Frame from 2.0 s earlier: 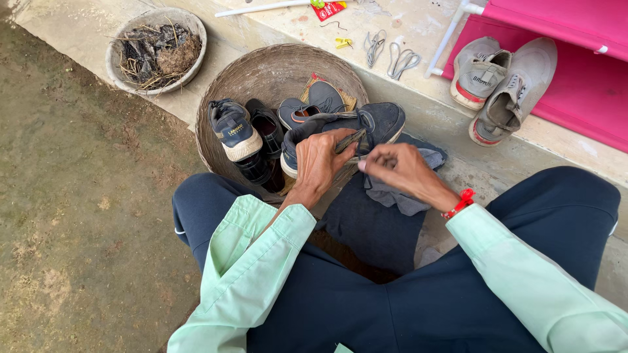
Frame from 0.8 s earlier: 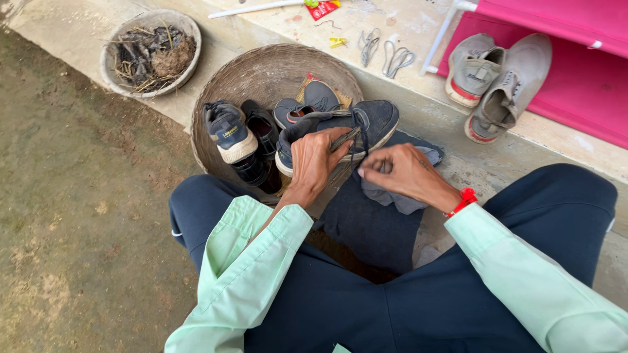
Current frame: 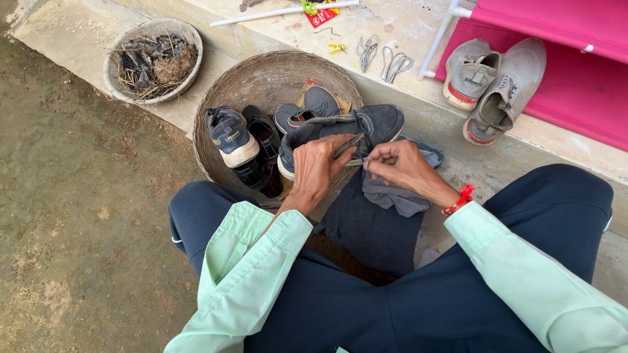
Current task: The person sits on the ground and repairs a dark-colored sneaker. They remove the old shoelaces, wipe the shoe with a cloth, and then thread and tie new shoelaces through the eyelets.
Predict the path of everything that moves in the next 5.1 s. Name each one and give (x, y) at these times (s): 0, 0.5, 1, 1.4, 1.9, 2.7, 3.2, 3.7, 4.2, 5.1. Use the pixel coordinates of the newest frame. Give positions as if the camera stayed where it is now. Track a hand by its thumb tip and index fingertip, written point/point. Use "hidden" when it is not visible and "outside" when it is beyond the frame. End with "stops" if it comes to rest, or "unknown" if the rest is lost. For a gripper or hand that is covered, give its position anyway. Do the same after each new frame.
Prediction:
dark shoelace: (365, 149) (370, 150) (370, 149) (365, 153) (370, 149) (359, 167) (373, 156) stops
left hand: (353, 149)/(349, 134) (357, 152)/(355, 138) (359, 158)/(360, 143) (355, 151)/(353, 138) (360, 159)/(362, 146) (354, 152)/(352, 139) (360, 159)/(362, 145) (355, 155)/(353, 140) (359, 159)/(358, 143) (359, 157)/(359, 141)

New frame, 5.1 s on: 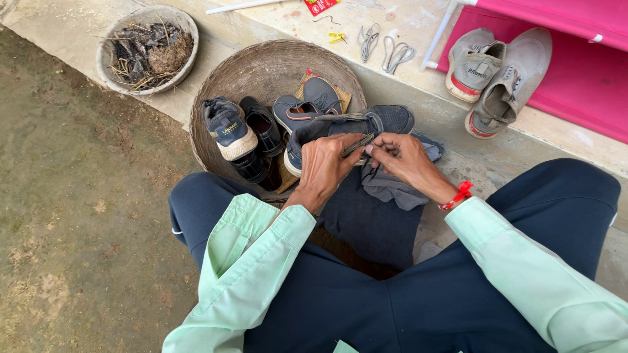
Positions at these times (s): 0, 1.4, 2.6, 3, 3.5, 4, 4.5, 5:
dark navy sneaker: (348, 133) (342, 138) (347, 142) (341, 145) (363, 165) (365, 153) (354, 147) (353, 148)
dark shoelace: (373, 149) (381, 171) (377, 156) (370, 146) (388, 157) (384, 159) (376, 154) (372, 158)
left hand: (362, 150)/(361, 133) (355, 145)/(350, 130) (362, 152)/(358, 138) (355, 154)/(353, 140) (371, 177)/(376, 161) (370, 166)/(371, 151) (362, 158)/(363, 146) (356, 156)/(358, 148)
right hand: (368, 148)/(370, 157) (409, 111)/(400, 119) (382, 148)/(388, 145) (408, 134)/(411, 124) (413, 110)/(393, 104) (400, 121)/(391, 111) (382, 145)/(384, 142) (390, 152)/(381, 149)

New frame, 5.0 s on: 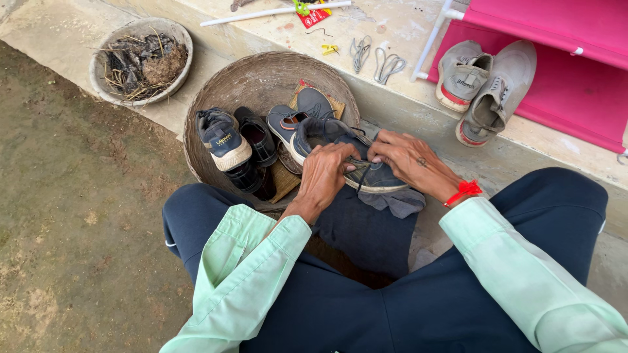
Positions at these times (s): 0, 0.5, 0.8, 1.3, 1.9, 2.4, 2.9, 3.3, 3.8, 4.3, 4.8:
dark shoelace: (367, 167) (368, 168) (370, 168) (370, 162) (366, 166) (370, 163) (369, 161) (368, 164) (375, 157) (370, 166) (374, 157)
right hand: (385, 161)/(376, 158) (381, 159)/(369, 154) (381, 164)/(372, 163) (401, 146)/(383, 143) (380, 163)/(370, 162) (389, 151)/(381, 146) (394, 146)/(378, 144) (384, 159)/(372, 155) (399, 140)/(387, 139) (388, 157)/(374, 159) (390, 158)/(375, 154)

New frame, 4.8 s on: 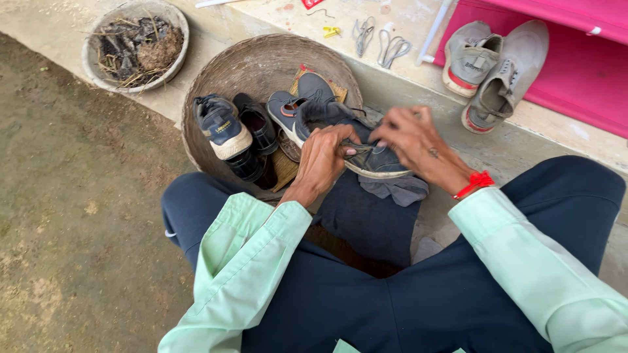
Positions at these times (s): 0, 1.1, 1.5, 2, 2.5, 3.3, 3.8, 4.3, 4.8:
dark navy sneaker: (353, 140) (354, 135) (354, 140) (364, 153) (359, 152) (358, 154) (358, 154) (358, 152) (347, 148)
dark shoelace: (373, 144) (383, 127) (376, 145) (407, 133) (394, 125) (374, 150) (372, 152) (373, 141) (362, 133)
left hand: (354, 148)/(353, 142) (358, 147)/(355, 143) (353, 152)/(354, 146) (358, 167)/(359, 160) (354, 166)/(356, 160) (354, 165)/(356, 160) (352, 166)/(357, 162) (356, 160)/(357, 154) (357, 152)/(357, 142)
right hand: (389, 144)/(375, 140) (410, 116)/(396, 114) (383, 149)/(376, 145) (423, 103)/(418, 99) (412, 118)/(411, 86) (378, 156)/(387, 148) (383, 166)/(379, 159) (379, 146)/(381, 145) (371, 141)/(371, 131)

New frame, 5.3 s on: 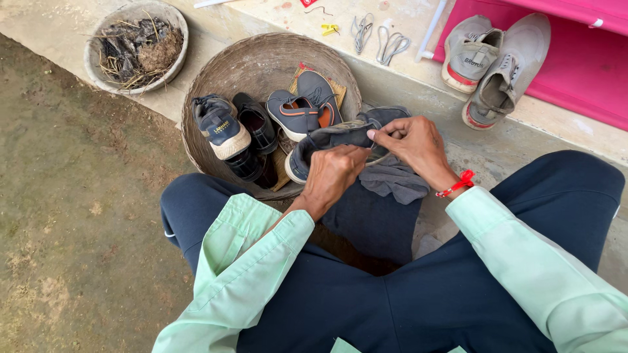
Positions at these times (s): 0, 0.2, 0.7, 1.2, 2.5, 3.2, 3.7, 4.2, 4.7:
dark navy sneaker: (348, 143) (350, 141) (346, 131) (353, 130) (353, 154) (349, 155) (350, 160) (350, 152) (349, 150)
dark shoelace: (369, 135) (361, 145) (366, 125) (369, 122) (354, 135) (354, 133) (355, 138) (351, 134) (350, 132)
left hand: (362, 164)/(366, 152) (361, 169)/(371, 156) (357, 149)/(358, 138) (363, 149)/(360, 137) (350, 141)/(342, 133) (346, 137)/(335, 141) (350, 140)/(339, 144) (348, 135)/(338, 137) (341, 130)/(333, 135)
right hand: (369, 136)/(379, 138) (367, 142)/(378, 145) (379, 128)/(383, 128) (383, 127)/(395, 130) (359, 140)/(365, 132) (364, 140)/(371, 138) (362, 147)/(368, 143) (359, 144)/(367, 135) (361, 151)/(369, 149)

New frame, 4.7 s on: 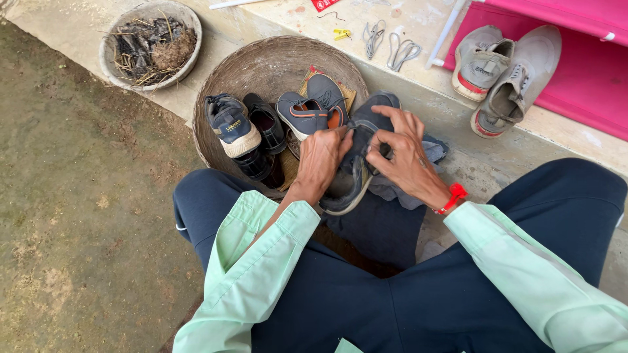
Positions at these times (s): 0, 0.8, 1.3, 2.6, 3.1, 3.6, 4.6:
dark navy sneaker: (358, 155) (359, 159) (357, 166) (357, 168) (356, 167) (355, 171) (350, 146)
dark shoelace: (361, 137) (362, 140) (364, 142) (365, 144) (364, 143) (366, 147) (366, 149)
left hand: (352, 135)/(343, 139) (354, 140)/(346, 143) (362, 149)/(350, 147) (363, 152)/(356, 142) (358, 145)/(352, 139) (360, 146)/(354, 145) (338, 134)/(332, 123)
right hand: (371, 156)/(379, 154) (367, 160)/(376, 158) (371, 151)/(378, 145) (372, 151)/(378, 148) (371, 156)/(383, 159) (374, 157)/(393, 162) (383, 130)/(383, 133)

